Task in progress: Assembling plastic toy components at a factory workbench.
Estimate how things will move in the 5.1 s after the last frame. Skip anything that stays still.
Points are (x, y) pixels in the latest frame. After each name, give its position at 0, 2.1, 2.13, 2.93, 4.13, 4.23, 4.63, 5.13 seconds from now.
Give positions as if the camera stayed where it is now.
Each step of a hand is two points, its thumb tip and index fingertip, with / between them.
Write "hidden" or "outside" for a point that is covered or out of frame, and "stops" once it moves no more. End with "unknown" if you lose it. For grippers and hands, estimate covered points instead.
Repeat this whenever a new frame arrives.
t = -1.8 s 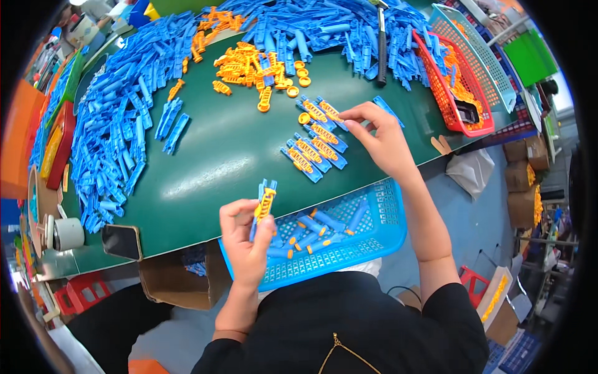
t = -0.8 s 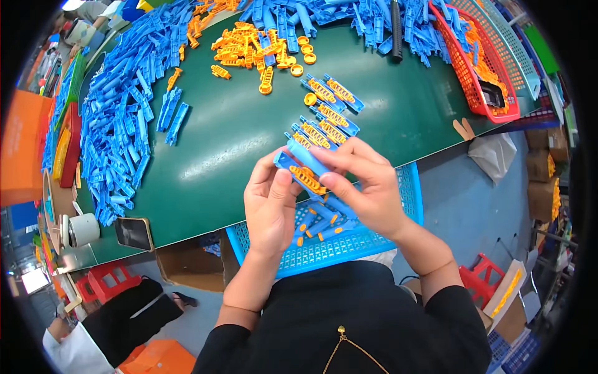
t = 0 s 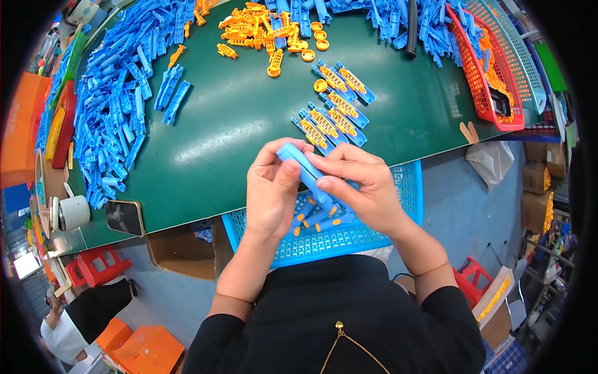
blue half-shell with orange insert: (304, 178) (289, 161) (288, 161) (297, 160) (315, 172) (309, 176) (313, 184) (313, 181)
blue half-shell cover: (305, 166) (298, 157) (294, 158) (293, 156) (313, 172) (305, 176) (308, 186) (308, 184)
round orange end cap: (320, 86) (320, 86) (320, 86) hidden (329, 173) (313, 174) stops
left hand: (296, 161)/(297, 140) (302, 165)/(287, 147) (301, 163)/(289, 144) (303, 163)/(295, 146) (318, 177)/(315, 158) (316, 180)/(311, 159) (309, 189)/(329, 160) (303, 180)/(328, 159)
right hand: (318, 189)/(310, 158) (344, 110)/(337, 103) (340, 99)/(332, 92) (316, 73)/(327, 68) (338, 183)/(328, 158) (326, 183)/(314, 163) (326, 188)/(315, 169) (322, 188)/(318, 166)

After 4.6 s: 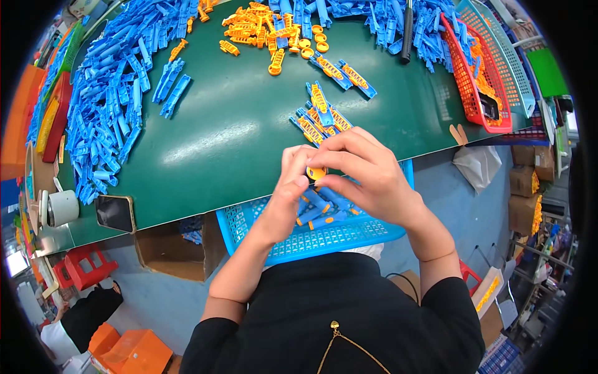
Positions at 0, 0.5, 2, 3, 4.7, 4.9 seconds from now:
blue half-shell with orange insert: (319, 102) (319, 102) (301, 98) (306, 146) (291, 155) (293, 155)
blue half-shell cover: hidden hidden (379, 36) (369, 103) (306, 137) (308, 139)
left hand: (309, 182)/(327, 156) (305, 173)/(326, 155) (318, 109)/(325, 96) (299, 132)/(304, 112) (290, 136)/(285, 106) (290, 138)/(284, 113)
right hand: (326, 182)/(316, 162) (322, 181)/(320, 159) (378, 44)/(378, 36) (379, 126)/(376, 98) (331, 170)/(327, 144) (322, 173)/(324, 145)

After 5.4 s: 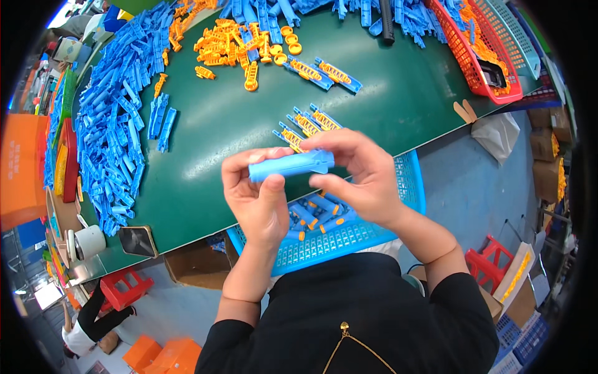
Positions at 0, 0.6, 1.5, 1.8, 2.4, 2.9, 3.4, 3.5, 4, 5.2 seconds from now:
blue half-shell with orange insert: (292, 169) (309, 164) (314, 176) (313, 184) (317, 170) (347, 112) (330, 139) (320, 151) (323, 166) (343, 193)
blue half-shell cover: (292, 164) (311, 159) (315, 171) (315, 181) (317, 167) (347, 108) (330, 136) (321, 148) (323, 164) (342, 190)
round orange end cap: (251, 85) (251, 85) (251, 85) (251, 85) (251, 85) (251, 85) (235, 133) (262, 155) (284, 168) (339, 212)
orange ribbed insert: (251, 73) (251, 73) (251, 73) (251, 73) (251, 73) (251, 73) (247, 112) (247, 117) stops
left hand: (278, 181)/(255, 154) (307, 169)/(302, 146) (310, 170)/(331, 165) (297, 159)/(326, 183) (293, 174)/(285, 160) (256, 98)/(240, 90) (252, 137)/(236, 128) (276, 160)/(261, 140) (292, 180)/(285, 148) (349, 229)/(337, 196)
right hand: (315, 180)/(317, 155) (326, 166)/(325, 142) (328, 171)/(327, 164) (323, 171)/(322, 152) (323, 184)/(324, 158) (343, 126)/(338, 100) (334, 147)/(322, 123) (324, 162)/(314, 134) (323, 170)/(309, 156) (347, 189)/(319, 199)

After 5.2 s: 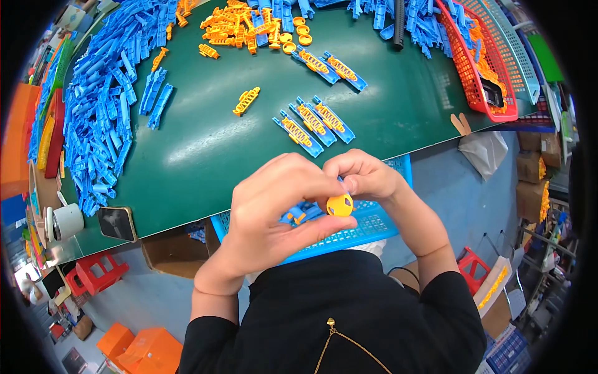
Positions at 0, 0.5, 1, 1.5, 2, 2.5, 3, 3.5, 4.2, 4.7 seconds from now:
blue half-shell with orange insert: (341, 187) (341, 192) (349, 181) (353, 166) (342, 182) (318, 234) hidden hidden hidden hidden
blue half-shell cover: (341, 184) (341, 191) (349, 178) (353, 165) (343, 180) (319, 231) hidden hidden hidden hidden
round orange end cap: (339, 205) (341, 203) (357, 179) (360, 159) (338, 164) (313, 243) hidden hidden hidden hidden
blue half-shell with orange insert: (299, 134) (299, 134) (299, 134) (299, 134) (299, 134) (299, 134) (298, 138) (293, 163) (270, 143) (283, 156)
blue half-shell cover: hidden hidden hidden hidden hidden hidden hidden (379, 28) (383, 89) (286, 144)
left hand: (348, 223)/(341, 188) (342, 213)/(339, 188) (355, 207)/(343, 144) (313, 174)/(327, 142) (336, 176)/(335, 149) (275, 177)/(276, 155) (296, 151)/(299, 129) (294, 164)/(299, 150) (246, 136)/(258, 114) (267, 146)/(267, 122)
right hand: (346, 183)/(315, 192) (349, 182)/(315, 199) (354, 173)/(353, 195) (378, 122)/(357, 184) (358, 125)/(323, 191) (312, 218)/(303, 226) (357, 161)/(347, 167) (382, 40)/(379, 31) (394, 95)/(391, 79) (303, 168)/(291, 134)

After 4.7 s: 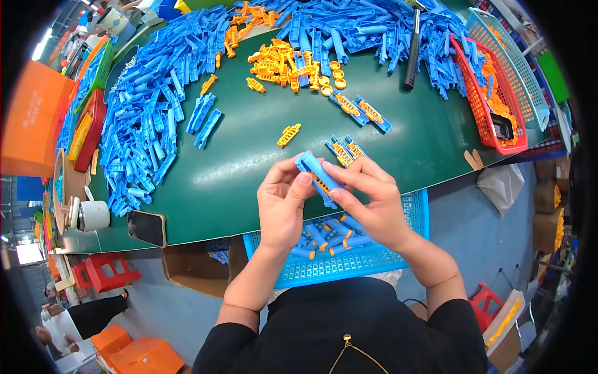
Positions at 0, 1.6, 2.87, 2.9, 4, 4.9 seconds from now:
blue half-shell with orange insert: (319, 184) (315, 190) (266, 209) (273, 203) (284, 186) (287, 183)
blue half-shell cover: (320, 175) (317, 182) (274, 204) (280, 197) (290, 183) (289, 175)
round orange end cap: (326, 91) (326, 91) (334, 85) (335, 83) (297, 183) (288, 167)
left hand: (305, 175)/(305, 155) (309, 199)/(307, 182) (280, 207)/(274, 199) (285, 202)/(279, 194) (297, 192)/(296, 172) (279, 161)/(301, 170)
right hand: (334, 196)/(326, 166) (318, 192)/(316, 179) (325, 93)/(339, 87) (327, 93)/(340, 87) (298, 196)/(285, 177) (296, 187)/(280, 162)

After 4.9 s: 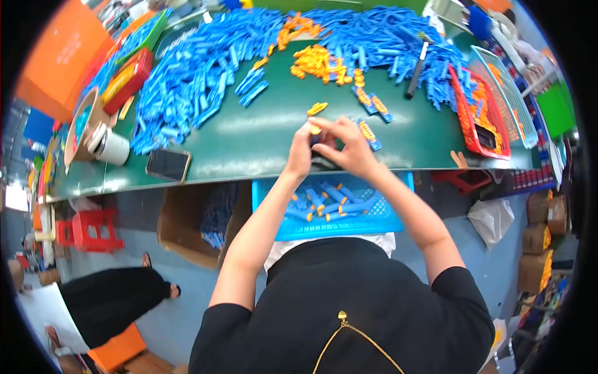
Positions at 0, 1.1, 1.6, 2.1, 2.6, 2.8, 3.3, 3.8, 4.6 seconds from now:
blue half-shell with orange insert: (316, 137) (338, 159) hidden hidden hidden hidden hidden hidden hidden
blue half-shell cover: (317, 135) (339, 157) hidden hidden hidden hidden hidden hidden hidden
round orange end cap: (316, 130) (330, 145) hidden hidden hidden hidden hidden hidden hidden
black smartphone: (168, 165) (168, 165) (207, 158) (223, 145) stops
empty blue half-shell: (253, 93) (253, 93) (253, 93) (262, 86) (270, 97) (273, 101) (283, 95) stops
blue half-shell with orange insert: (360, 137) (360, 137) (360, 137) (360, 137) (360, 137) (360, 137) (360, 137) (356, 130) (300, 136)
left hand: (311, 123)/(325, 136) (269, 147)/(265, 130) (204, 154)/(178, 145) (258, 94)/(254, 90) (296, 92)/(294, 89) (310, 83)/(307, 85) (355, 132)/(359, 122) (348, 137)/(351, 124) (301, 128)/(314, 125)
right hand: (320, 145)/(313, 121) (333, 167)/(329, 150) (344, 166)/(334, 159) (345, 166)/(333, 158) (343, 75)/(341, 69) (342, 77)/(342, 70) (351, 71)/(355, 67) (372, 68)/(375, 66) (355, 81)/(359, 79)

